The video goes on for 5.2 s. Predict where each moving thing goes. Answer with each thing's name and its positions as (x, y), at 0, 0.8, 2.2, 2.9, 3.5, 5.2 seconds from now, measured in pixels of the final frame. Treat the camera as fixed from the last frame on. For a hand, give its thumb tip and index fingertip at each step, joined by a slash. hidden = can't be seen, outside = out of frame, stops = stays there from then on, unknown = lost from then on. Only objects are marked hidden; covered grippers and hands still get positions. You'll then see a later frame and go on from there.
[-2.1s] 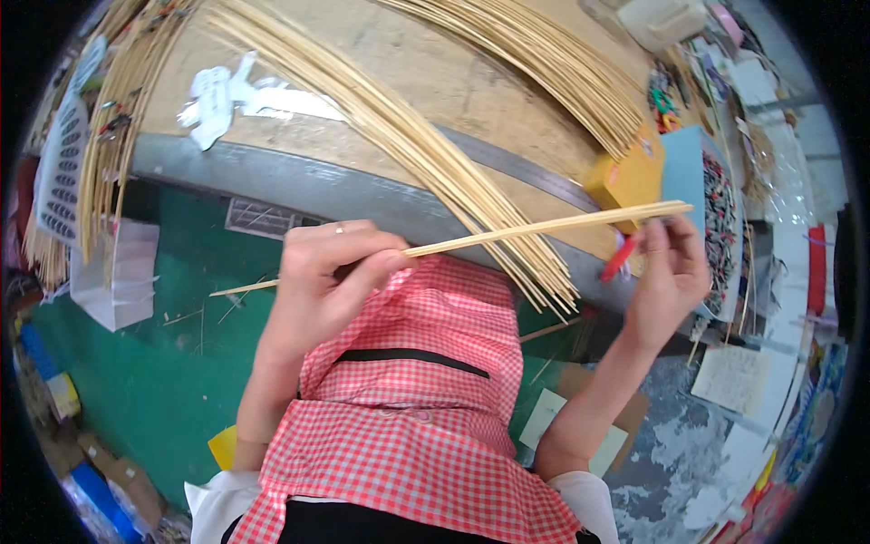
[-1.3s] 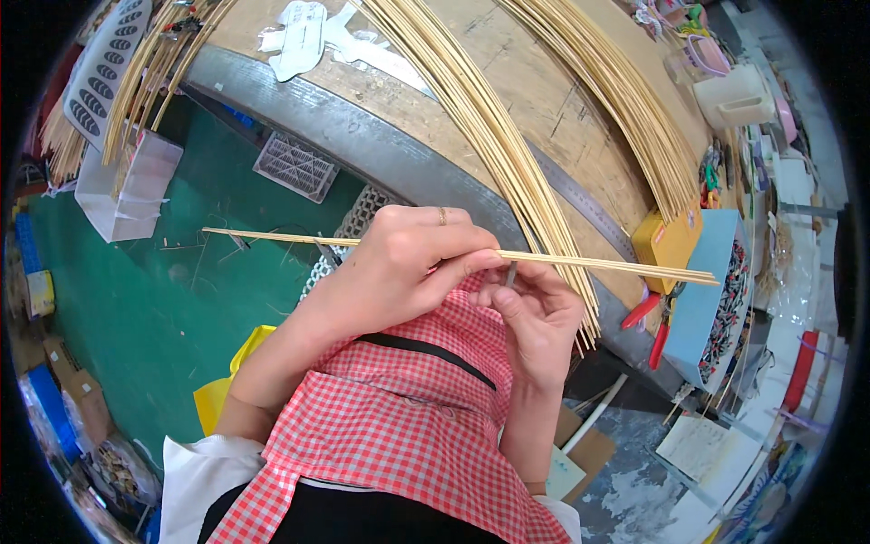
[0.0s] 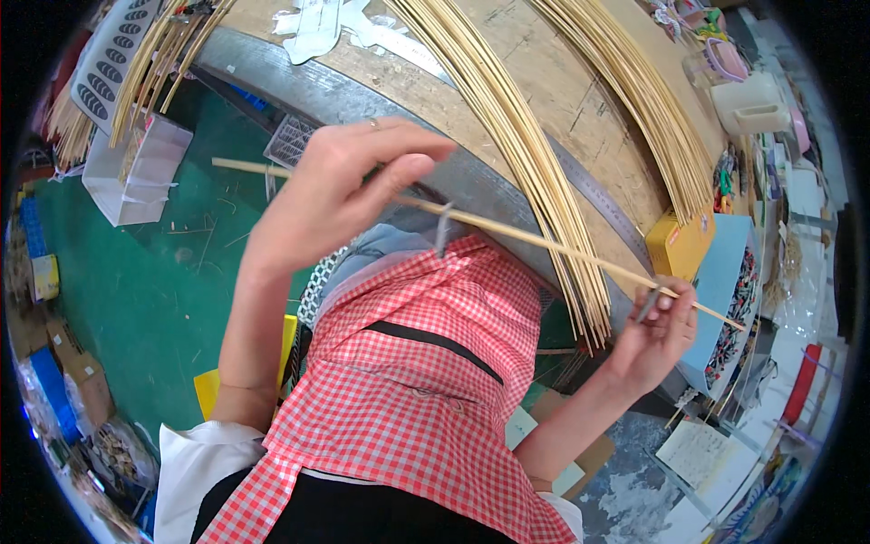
thin bundle of bamboo strips: (483, 223) (521, 250) (381, 156) outside hidden hidden
small metal clip: (648, 305) hidden (584, 225) hidden hidden hidden
left hand: (432, 171)/(449, 155) (499, 256)/(511, 239) (373, 160)/(392, 147) unknown
right hand: (687, 296)/(673, 287) (522, 284)/(535, 252) (633, 273)/(621, 249) (606, 248)/(598, 234) (667, 171)/(669, 170) (500, 294)/(505, 277)

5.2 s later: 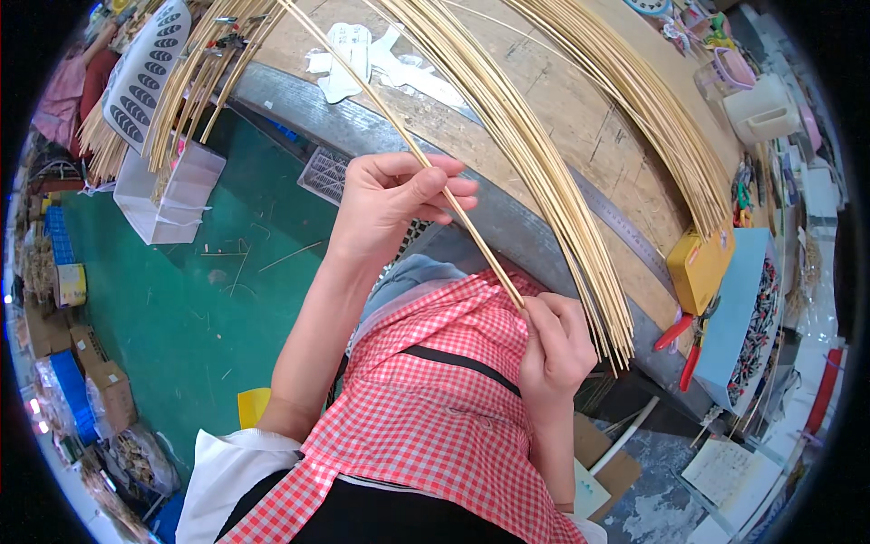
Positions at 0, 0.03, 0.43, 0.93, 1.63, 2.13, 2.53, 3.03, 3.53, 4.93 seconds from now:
thin bundle of bamboo strips: (405, 136) (406, 134) (434, 147) (439, 138) (442, 158) (439, 154) (426, 141) (437, 153) (495, 170) (650, 219)
left hand: (441, 166)/(456, 167) (441, 167)/(455, 168) (471, 208)/(479, 211) (485, 227)/(493, 229) (478, 217)/(486, 219) (478, 210)/(487, 214) (471, 186)/(481, 193) (474, 195)/(483, 195) (517, 246)/(523, 236) (563, 232)/(579, 218)
right hand: (528, 318)/(533, 303) (527, 320)/(531, 303) (657, 150)/(664, 122) (675, 88)/(676, 86) (580, 223)/(585, 222) (603, 252)/(605, 259) (564, 312)/(564, 316) (546, 342)/(551, 337) (511, 296)/(516, 289) (628, 218)/(623, 222)

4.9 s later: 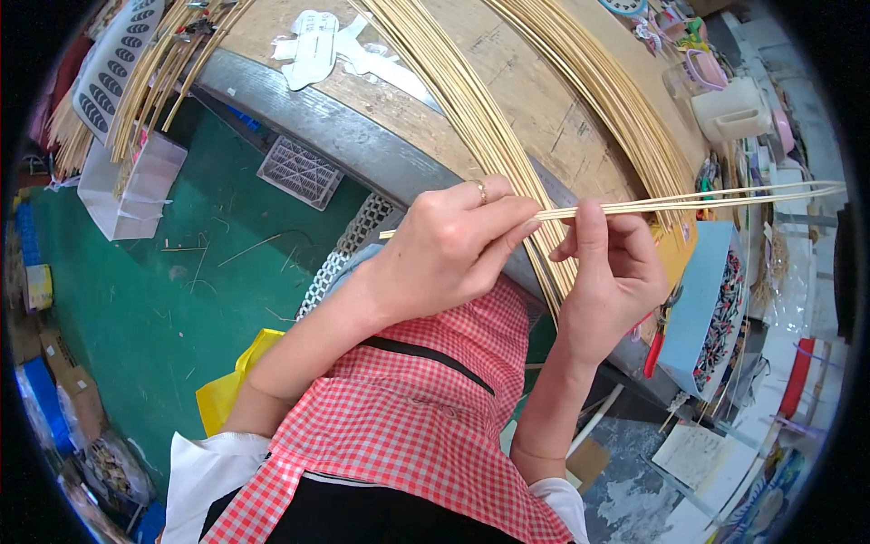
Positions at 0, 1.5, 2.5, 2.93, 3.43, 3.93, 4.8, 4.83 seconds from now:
thin bundle of bamboo strips: (612, 208) (602, 204) (607, 233) (603, 248) (592, 291) (567, 282) (584, 325) (589, 328)
small metal clip: hidden hidden (555, 258) (541, 267) (450, 266) (337, 265) (363, 269) (365, 269)
left hand: (522, 221)/(539, 206) (482, 240)/(484, 244) (487, 257)/(495, 257) (479, 262)/(484, 264) (480, 282)/(498, 238) (480, 280)/(491, 266) (501, 310)/(504, 305) (501, 309)/(504, 305)
right hand: (589, 207)/(584, 211) (666, 295)/(670, 273) (557, 268)/(552, 246) (632, 264)/(628, 228) (487, 280)/(489, 262) (543, 291)/(558, 262) (541, 315)/(552, 303) (540, 317)/(552, 302)

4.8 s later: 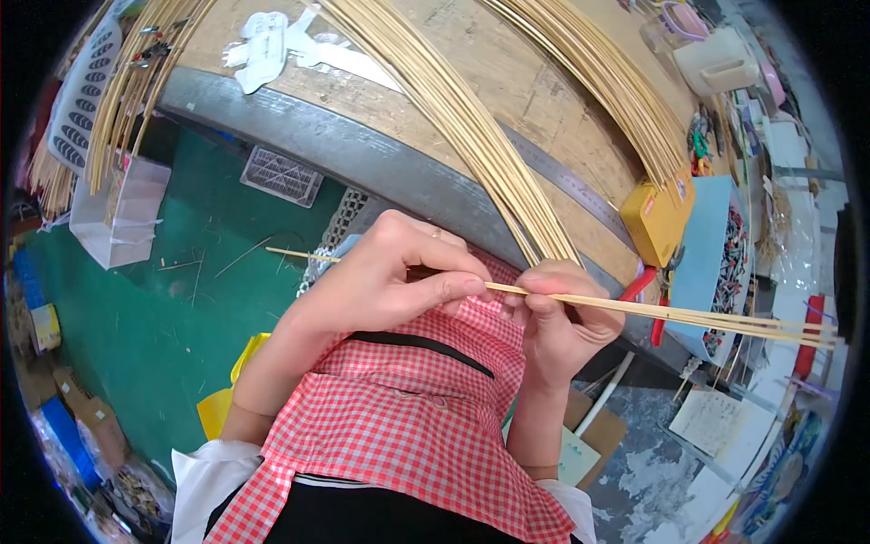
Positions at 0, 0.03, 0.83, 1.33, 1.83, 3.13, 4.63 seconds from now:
thin bundle of bamboo strips: (571, 298) (577, 300) (574, 178) (565, 190) (505, 237) (522, 273) (546, 267)
small metal clip: (324, 262) (326, 262) hidden hidden (275, 254) (282, 303) hidden
left hand: (476, 289)/(480, 283) (476, 288)/(480, 283) (422, 215)/(422, 218) (426, 215)/(431, 219) (453, 237)/(461, 229) (476, 283)/(490, 252) (439, 259)/(442, 257)
right hand: (520, 291)/(530, 277) (520, 293)/(530, 275) (718, 299)/(721, 299) (727, 307)/(730, 305) (485, 271)/(486, 253) (456, 282)/(455, 263) (726, 272)/(727, 264)

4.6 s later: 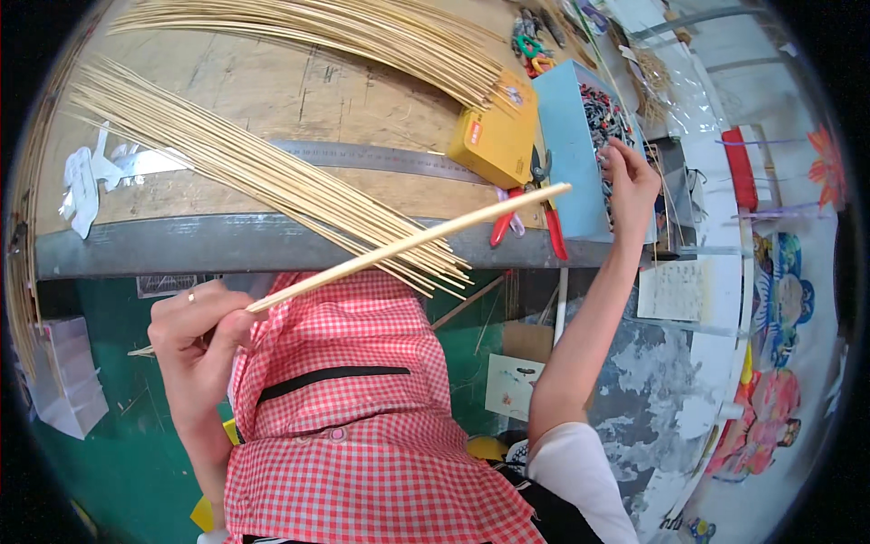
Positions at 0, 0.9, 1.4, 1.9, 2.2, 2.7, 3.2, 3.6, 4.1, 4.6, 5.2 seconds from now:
thin bundle of bamboo strips: (360, 262) (284, 276) (263, 284) (278, 305) (323, 285) (247, 223) hidden hidden hidden hidden hidden
small metal clip: hidden hidden hidden hidden (272, 331) (166, 272) hidden hidden hidden hidden hidden
small metal clip: hidden (428, 221) (313, 278) (315, 316) (451, 267) (433, 220) hidden hidden hidden hidden hidden
left hand: (251, 312)/(256, 308) (256, 294)/(255, 288) (260, 292)/(258, 281) (275, 310)/(278, 301) (176, 277)/(190, 257) (109, 286)/(104, 265) unknown
right hand: (606, 155)/(604, 146) (423, 230)/(423, 184) (310, 290)/(293, 264) (350, 293)/(344, 243) (500, 217)/(479, 212) (633, 196)/(621, 186) (638, 207)/(632, 189) (558, 149)/(548, 136) (443, 67)/(445, 65) (459, 74)/(464, 73) (482, 142)/(475, 143)

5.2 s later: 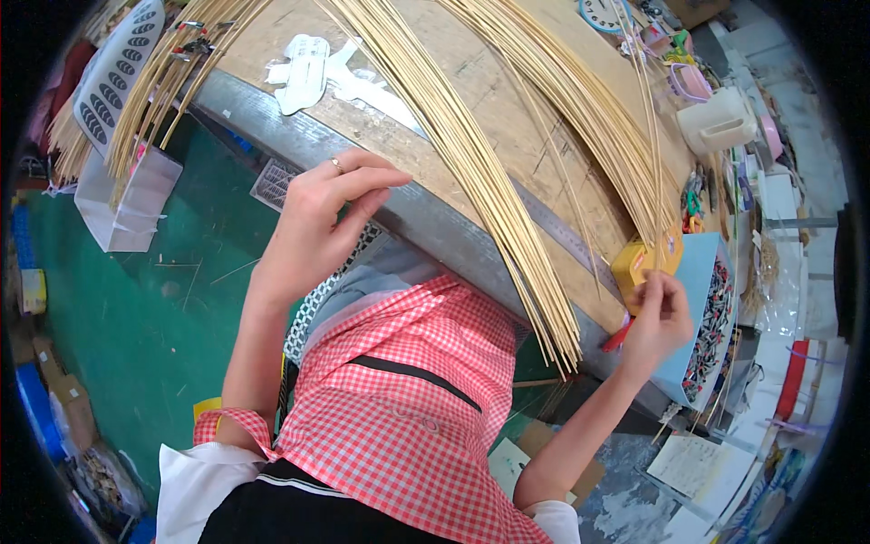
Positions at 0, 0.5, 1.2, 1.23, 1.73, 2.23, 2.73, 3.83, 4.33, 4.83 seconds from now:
thin bundle of bamboo strips: (651, 122) (356, 157) (364, 163) (364, 163) (352, 166) (351, 169) (372, 177) (421, 213) (659, 272) (627, 261)
left hand: (382, 194)/(405, 175) (373, 175)/(393, 171) (370, 169)/(392, 169) (370, 170)/(392, 169) (365, 172)/(387, 171) (360, 171)/(380, 173) (389, 188)/(406, 193) (430, 236)/(445, 219) (537, 285)/(549, 269) (489, 264)/(499, 253)
right hand: (649, 275)/(643, 273) (446, 331)/(441, 325) (473, 318)/(478, 307) (473, 318)/(478, 307) (461, 321)/(460, 309) (518, 272)/(525, 268) (501, 312)/(506, 305) (437, 323)/(441, 313) (609, 264)/(633, 245) (555, 253)/(560, 242)

